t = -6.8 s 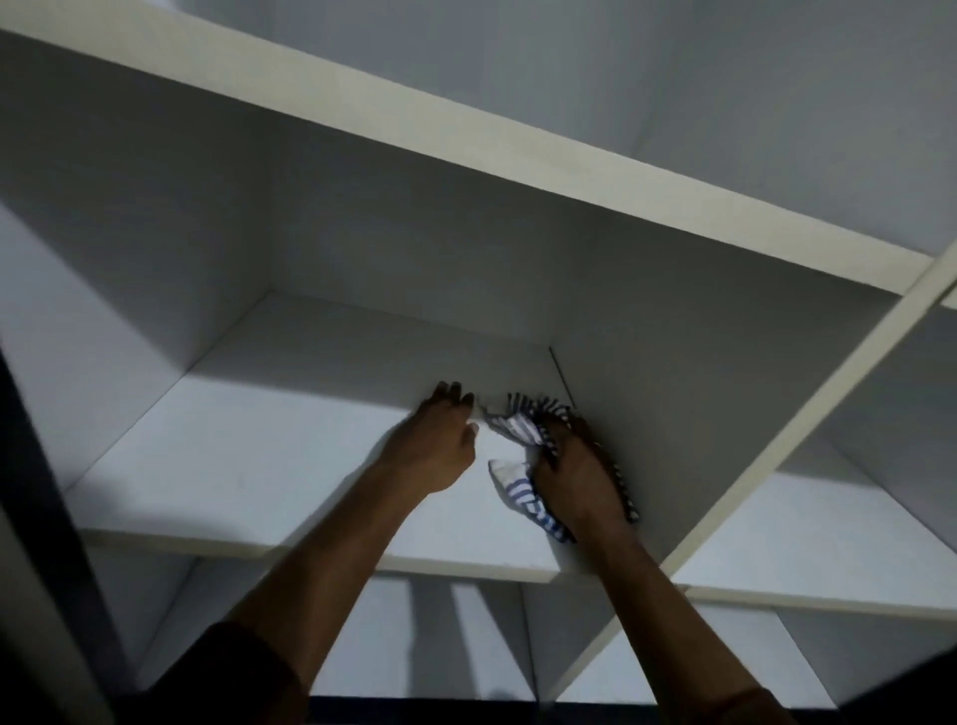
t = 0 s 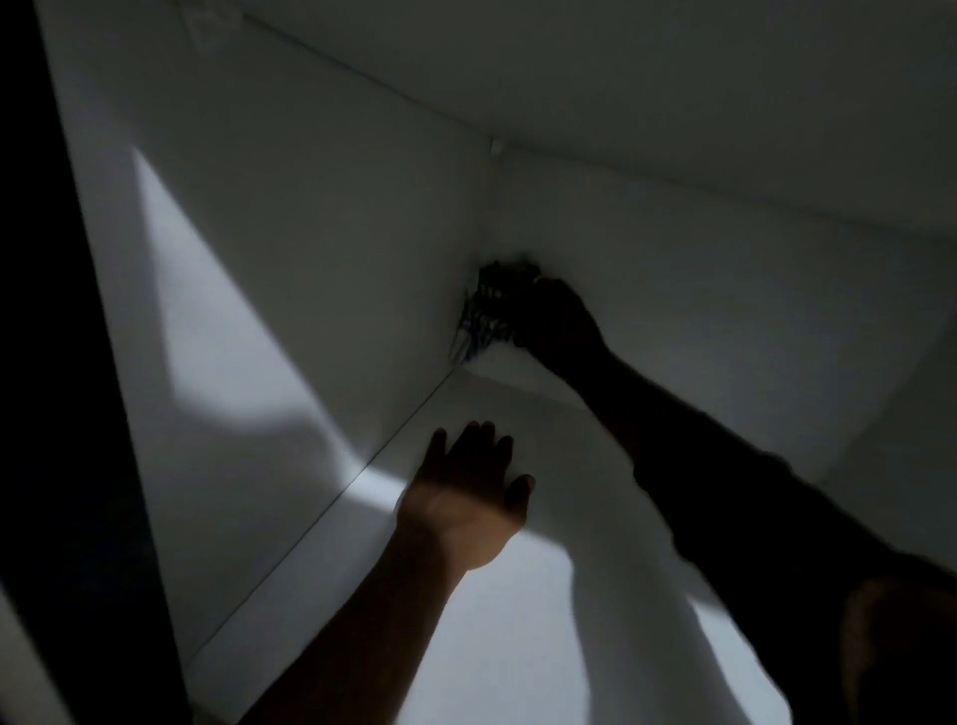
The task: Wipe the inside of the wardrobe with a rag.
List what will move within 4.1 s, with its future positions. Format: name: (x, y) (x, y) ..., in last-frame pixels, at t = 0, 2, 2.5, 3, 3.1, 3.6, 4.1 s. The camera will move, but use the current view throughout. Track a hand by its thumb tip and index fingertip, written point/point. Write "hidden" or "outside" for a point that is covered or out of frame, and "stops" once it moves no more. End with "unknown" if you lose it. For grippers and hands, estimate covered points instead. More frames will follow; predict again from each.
blue and white checked rag: (493, 306) hidden hidden (497, 478) (643, 485) (726, 491) (780, 489)

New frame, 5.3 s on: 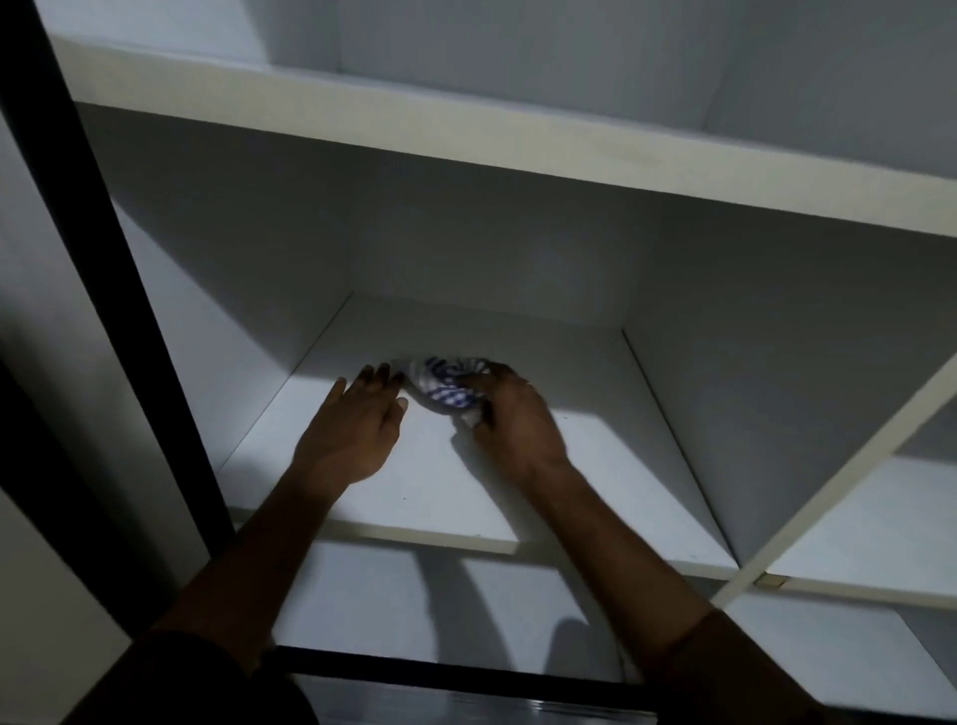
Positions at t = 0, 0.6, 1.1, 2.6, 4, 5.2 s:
blue and white checked rag: (450, 384) (458, 423) (474, 318) (457, 378) (414, 455) (585, 665)
left hand: (401, 397)/(397, 372) (383, 419)/(371, 396) (384, 428)/(365, 402) (330, 391)/(315, 360) (304, 436)/(322, 415) (479, 681)/(465, 618)
right hand: (506, 425)/(479, 385) (520, 465)/(514, 415) (469, 330)/(459, 310) (446, 408)/(429, 376) (315, 498)/(312, 448) (608, 686)/(552, 645)

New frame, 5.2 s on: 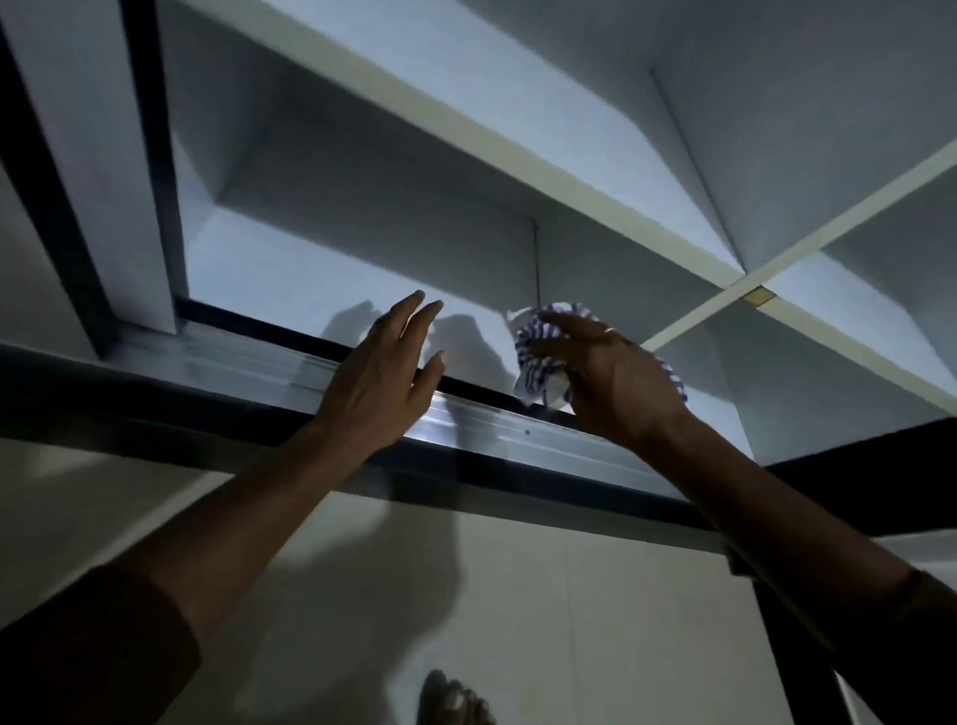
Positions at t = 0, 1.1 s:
blue and white checked rag: (556, 353) (562, 281)
left hand: (444, 354)/(433, 301) (399, 323)/(373, 284)
right hand: (572, 372)/(528, 332) (558, 300)/(552, 269)

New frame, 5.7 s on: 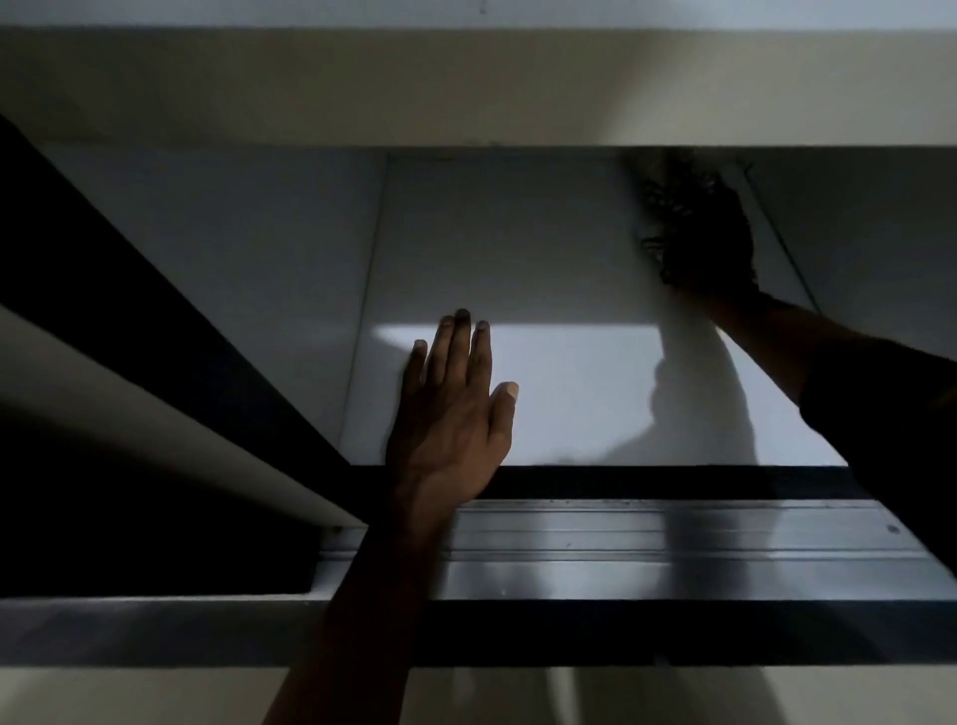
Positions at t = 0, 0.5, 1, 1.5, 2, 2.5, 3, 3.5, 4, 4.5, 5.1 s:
blue and white checked rag: hidden hidden (539, 309) (519, 356) (619, 242) (388, 320) (593, 451) (578, 404) (572, 513) (613, 612) hidden

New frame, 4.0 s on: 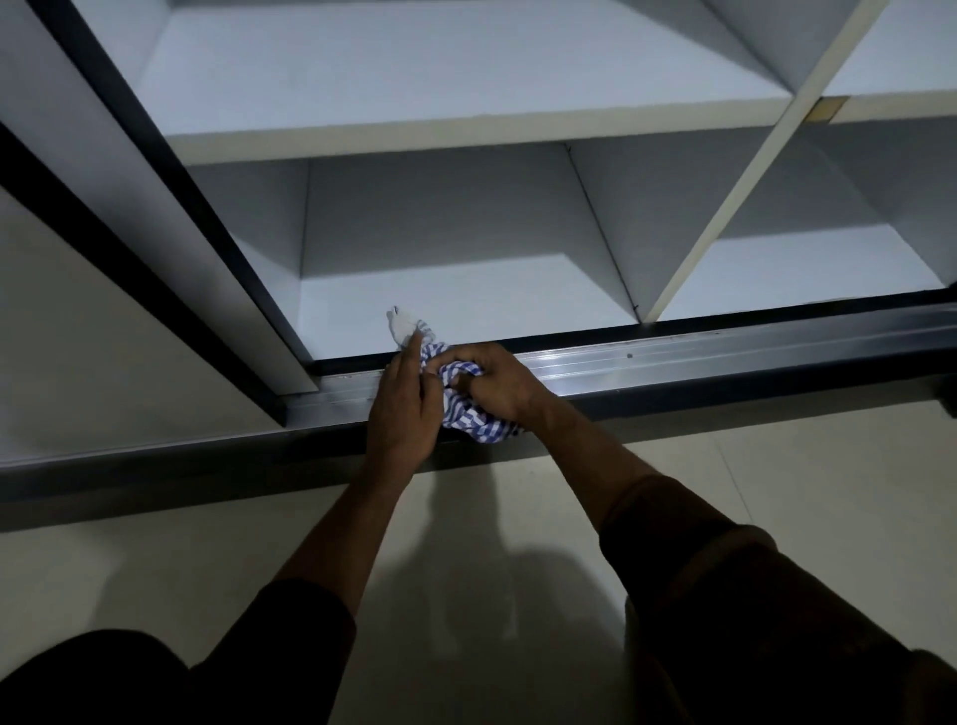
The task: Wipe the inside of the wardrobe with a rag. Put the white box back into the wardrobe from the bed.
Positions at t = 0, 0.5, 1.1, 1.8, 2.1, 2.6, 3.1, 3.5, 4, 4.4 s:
blue and white checked rag: (461, 389) (480, 430) hidden hidden hidden hidden hidden hidden hidden hidden
left hand: (430, 368)/(420, 335) (472, 370)/(469, 363) unknown
right hand: (461, 380)/(431, 369) (517, 393)/(502, 364) unknown

